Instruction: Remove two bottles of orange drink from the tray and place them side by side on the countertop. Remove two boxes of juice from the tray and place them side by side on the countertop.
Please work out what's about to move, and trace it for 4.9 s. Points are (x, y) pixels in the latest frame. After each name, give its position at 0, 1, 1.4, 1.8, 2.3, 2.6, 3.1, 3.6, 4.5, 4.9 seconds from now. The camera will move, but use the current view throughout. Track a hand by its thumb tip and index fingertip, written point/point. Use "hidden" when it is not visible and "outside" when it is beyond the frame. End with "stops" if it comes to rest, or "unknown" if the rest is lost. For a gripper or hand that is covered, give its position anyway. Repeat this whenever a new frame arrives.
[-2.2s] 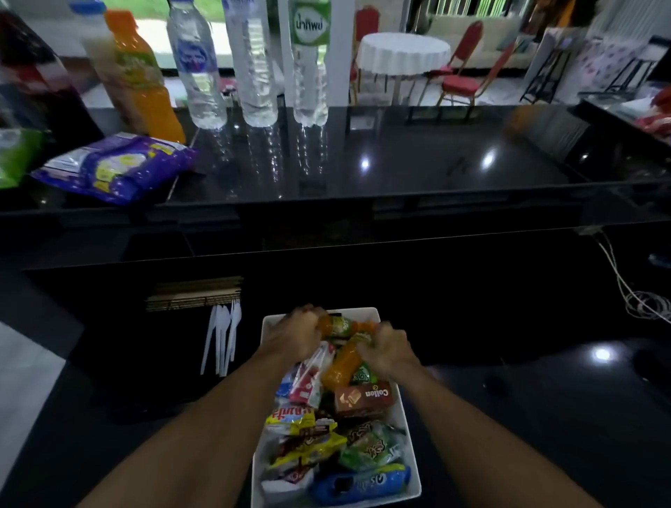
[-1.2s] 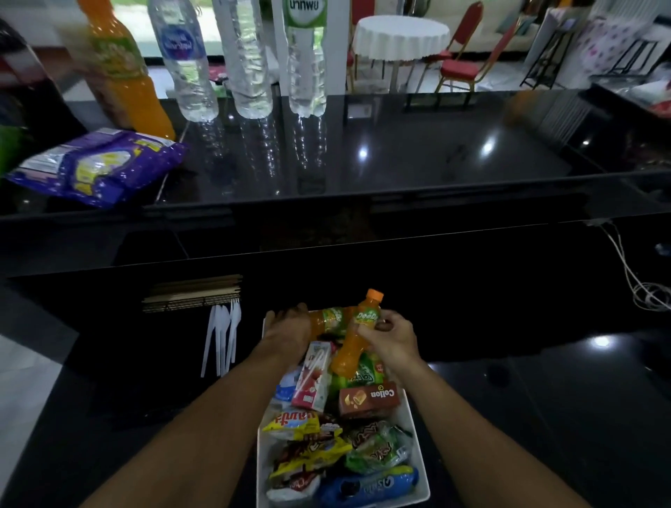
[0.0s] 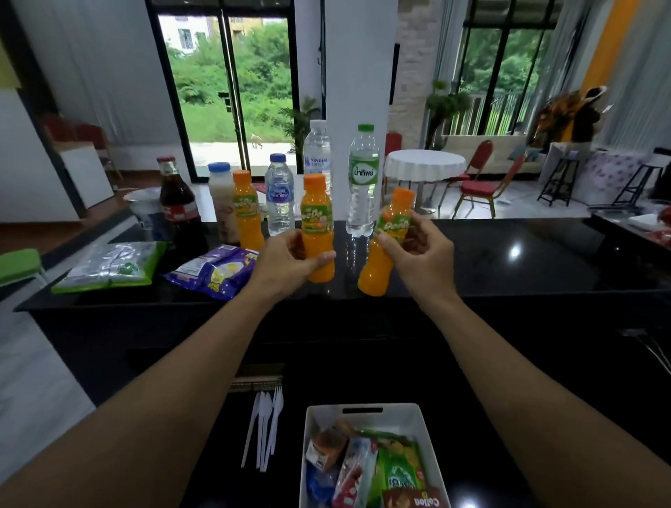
orange drink bottle: (318, 228) (321, 214) (326, 210) stops
orange drink bottle: (386, 241) (366, 213) (366, 210) (365, 212) stops
orange juice carton: (326, 447) (326, 447) (326, 447) (326, 447) (326, 447) (335, 432) (344, 429) (330, 441) (317, 301) (326, 235)
pink and white juice carton: (354, 472) (354, 472) (354, 472) (354, 472) (354, 472) (354, 472) (353, 472) (354, 468) (375, 294) (383, 231)
left hand: (334, 253)/(322, 236) (335, 246)/(311, 221) (339, 243)/(320, 224) (342, 251)/(313, 226) (349, 356)/(339, 361) (334, 436)/(330, 418) (342, 430)/(328, 420) (335, 432)/(321, 413) (314, 310)/(313, 281) (328, 240)/(319, 217)
right hand: (380, 234)/(398, 211) (350, 244)/(368, 216) (347, 240)/(366, 221) (350, 247)/(371, 223) (393, 346)/(385, 343) (372, 448)/(383, 459) (351, 468)/(360, 465) (352, 465)/(372, 432) (385, 290)/(387, 259) (390, 229)/(398, 196)

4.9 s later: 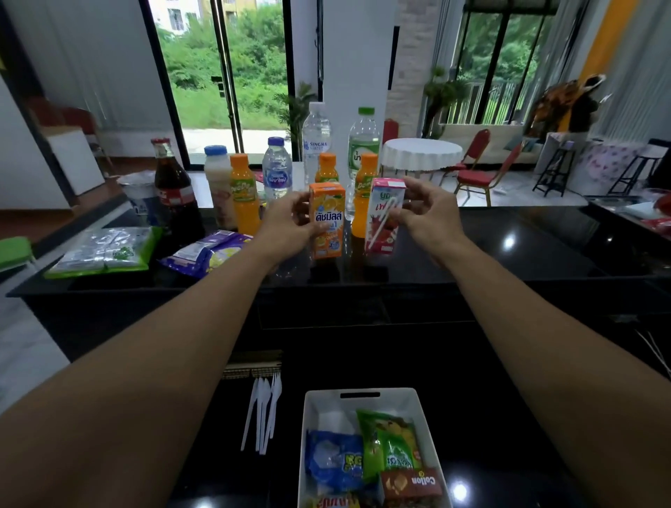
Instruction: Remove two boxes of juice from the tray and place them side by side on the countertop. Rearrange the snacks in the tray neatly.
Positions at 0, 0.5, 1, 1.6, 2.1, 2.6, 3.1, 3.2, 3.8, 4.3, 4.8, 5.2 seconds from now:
orange juice carton: (326, 221) (330, 223) (337, 217) (337, 218) (341, 239) stops
pink and white juice carton: (384, 217) (382, 224) (385, 217) (386, 217) (385, 243) stops
small blue snack bag: (334, 460) (334, 460) (334, 460) (334, 460) (334, 460) (340, 455) (350, 444) (351, 442) (356, 422) (356, 415) (357, 412) (360, 416)
bright green snack bag: (389, 443) (389, 443) (389, 443) (389, 443) (389, 443) (384, 440) (376, 428) (376, 423) (380, 402) (386, 404) (388, 404) (385, 400)
left hand: (328, 226)/(319, 202) (335, 253)/(319, 224) (340, 246)/(326, 226) (333, 247)/(328, 231) (336, 372)/(346, 365) (331, 472)/(340, 434) (338, 478)/(344, 427) (336, 468)/(344, 424) (341, 429)/(341, 401) (337, 415)/(342, 388) (328, 427)/(336, 390) (333, 431)/(350, 412)
right hand: (391, 215)/(400, 181) (362, 241)/(386, 216) (366, 236)/(383, 224) (365, 239)/(388, 217) (384, 352)/(382, 331) (394, 442)/(381, 422) (385, 452)/(370, 403) (384, 437)/(372, 399) (390, 415)/(381, 377) (392, 413)/(384, 379) (392, 417)/(383, 377) (389, 403)/(376, 383)

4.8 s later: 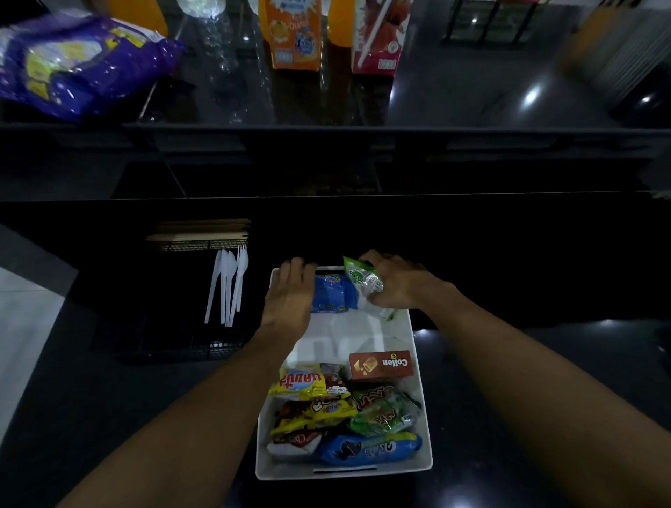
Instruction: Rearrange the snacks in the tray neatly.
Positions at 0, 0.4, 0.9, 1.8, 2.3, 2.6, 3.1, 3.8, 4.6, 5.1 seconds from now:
small blue snack bag: (329, 293) (333, 296) (317, 286) stops
brown Collon box: (381, 364) (381, 364) (370, 363) (363, 316) (367, 315) (362, 310) (363, 315) (374, 314) stops
yellow snack pack with red lettering: (306, 382) (306, 382) (306, 385) (316, 321) (321, 313) (325, 308) (325, 312) (311, 314) stops
yellow and brown snack pack: (313, 415) (313, 415) (313, 415) (313, 415) (313, 415) (313, 415) (313, 415) (326, 409) (318, 356) (320, 335)
green snack pack with red logo: (384, 411) (384, 411) (384, 411) (384, 411) (384, 411) (384, 411) (384, 411) (366, 413) (359, 366) (355, 342)
left hand: (298, 306)/(307, 268) (302, 311)/(323, 292) (325, 387)/(319, 318) (310, 312)/(314, 297) (308, 306)/(312, 288) (322, 321)/(319, 290) (312, 324)/(323, 285) (327, 442)/(330, 384) (308, 362)/(314, 338) (297, 340)/(320, 312)
right hand: (369, 299)/(364, 255) (367, 287)/(353, 265) (380, 391)/(366, 350) (364, 321)/(360, 286) (368, 319)/(361, 281) (368, 314)/(362, 281) (364, 330)/(362, 284) (377, 439)/(372, 390) (366, 387)/(363, 349) (367, 362)/(371, 343)

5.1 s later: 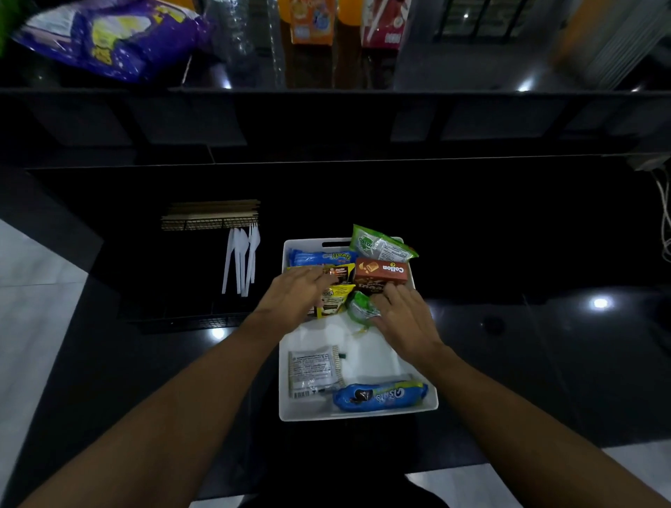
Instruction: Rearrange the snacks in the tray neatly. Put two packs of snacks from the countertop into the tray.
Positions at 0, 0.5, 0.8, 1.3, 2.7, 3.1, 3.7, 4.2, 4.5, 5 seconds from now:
green snack pack with red logo: (363, 307) (367, 311) (366, 315) (380, 310) stops
small white and red snack pack: (315, 371) (315, 371) (315, 371) (318, 371) (321, 330) (310, 330) stops
long blue cookie pack: (381, 396) (381, 396) (381, 396) (375, 396) (365, 335) (364, 335) (370, 338) stops
silver and green snack bag: outside outside outside outside outside outside outside outside outside (102, 188)
purple snack bag: (113, 38) (113, 38) (113, 38) (113, 38) (113, 38) (113, 38) (113, 38) (113, 38) (108, 29) (214, 182)
left hand: (311, 303)/(331, 277) (307, 309)/(328, 298) (322, 327)/(329, 316) (325, 384)/(315, 344) (306, 352)/(314, 326) (271, 303)/(267, 299) outside (8, 124)/outside outside (124, 233)/(118, 168)
right hand: (375, 322)/(378, 305) (372, 331)/(377, 301) (375, 334)/(376, 310) (377, 405)/(371, 381) (364, 352)/(363, 326) (323, 342)/(324, 324) (55, 145)/(17, 81) (77, 120)/outside (121, 119)/(70, 16) (280, 223)/(230, 159)

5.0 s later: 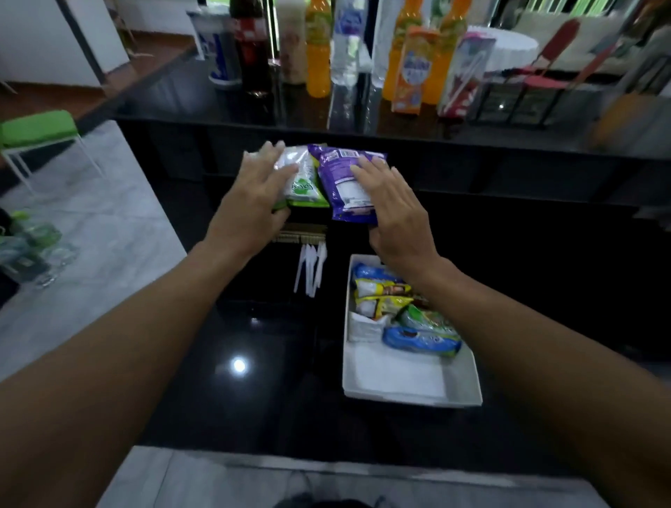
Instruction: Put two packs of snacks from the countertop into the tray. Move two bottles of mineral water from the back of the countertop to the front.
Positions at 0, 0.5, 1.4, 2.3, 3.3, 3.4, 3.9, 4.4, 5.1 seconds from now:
silver and green snack bag: (292, 176) (403, 347) (407, 370) (399, 371) (386, 369) (386, 368) (386, 365) hidden hidden
purple snack bag: (349, 182) (440, 341) (439, 357) (440, 369) (445, 377) (445, 376) (448, 371) hidden hidden
left hand: (281, 211)/(290, 170) (387, 364)/(397, 334) (390, 378)/(400, 353) (385, 391)/(394, 352) (348, 359)/(370, 332) (354, 349)/(370, 329) (362, 222)/(375, 207) (334, 60)/(349, 27) outside
right hand: (385, 213)/(364, 168) (452, 364)/(442, 326) (437, 368)/(432, 354) (423, 383)/(421, 369) (424, 365)/(426, 357) (424, 358)/(424, 351) (386, 221)/(379, 213) (389, 73)/(383, 31) outside

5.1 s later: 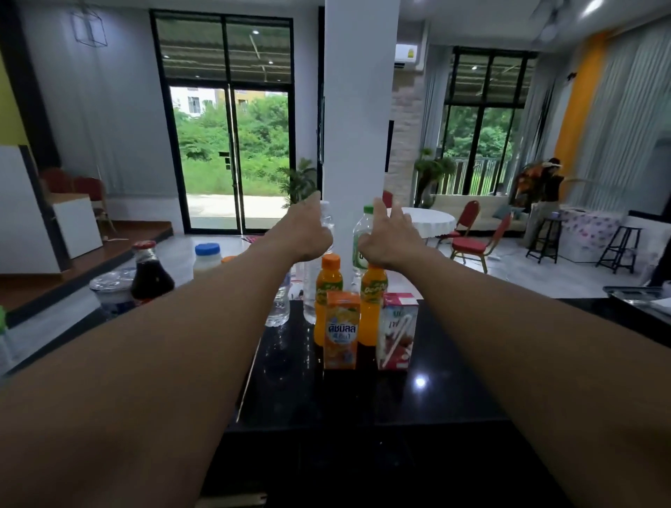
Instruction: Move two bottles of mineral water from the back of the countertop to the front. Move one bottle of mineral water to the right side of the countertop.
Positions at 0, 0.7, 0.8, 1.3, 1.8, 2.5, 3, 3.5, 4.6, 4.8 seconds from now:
white-capped Singha water bottle: (318, 262) (357, 256) (376, 248) (476, 273) (477, 268) (509, 258) (519, 257) (525, 255) (529, 267) (529, 267)
green-label water bottle: (364, 249) (403, 252) (426, 254) (530, 275) (524, 273) (558, 259) (557, 260) (559, 258) (572, 272) (572, 272)
left hand: (325, 229)/(319, 198) (378, 239)/(365, 201) (398, 238)/(384, 199) (499, 248)/(483, 208) (495, 316)/(455, 281) (519, 304)/(490, 282) (521, 308)/(494, 284) (527, 310)/(496, 289) (389, 403)/(385, 386) (312, 367)/(315, 353)
right hand: (364, 234)/(379, 196) (394, 229)/(406, 200) (417, 228)/(430, 198) (520, 243)/(533, 212) (495, 322)/(519, 292) (531, 301)/(547, 284) (530, 302)/(543, 285) (536, 309)/(553, 290) (467, 381)/(452, 349) (429, 376)/(431, 356)

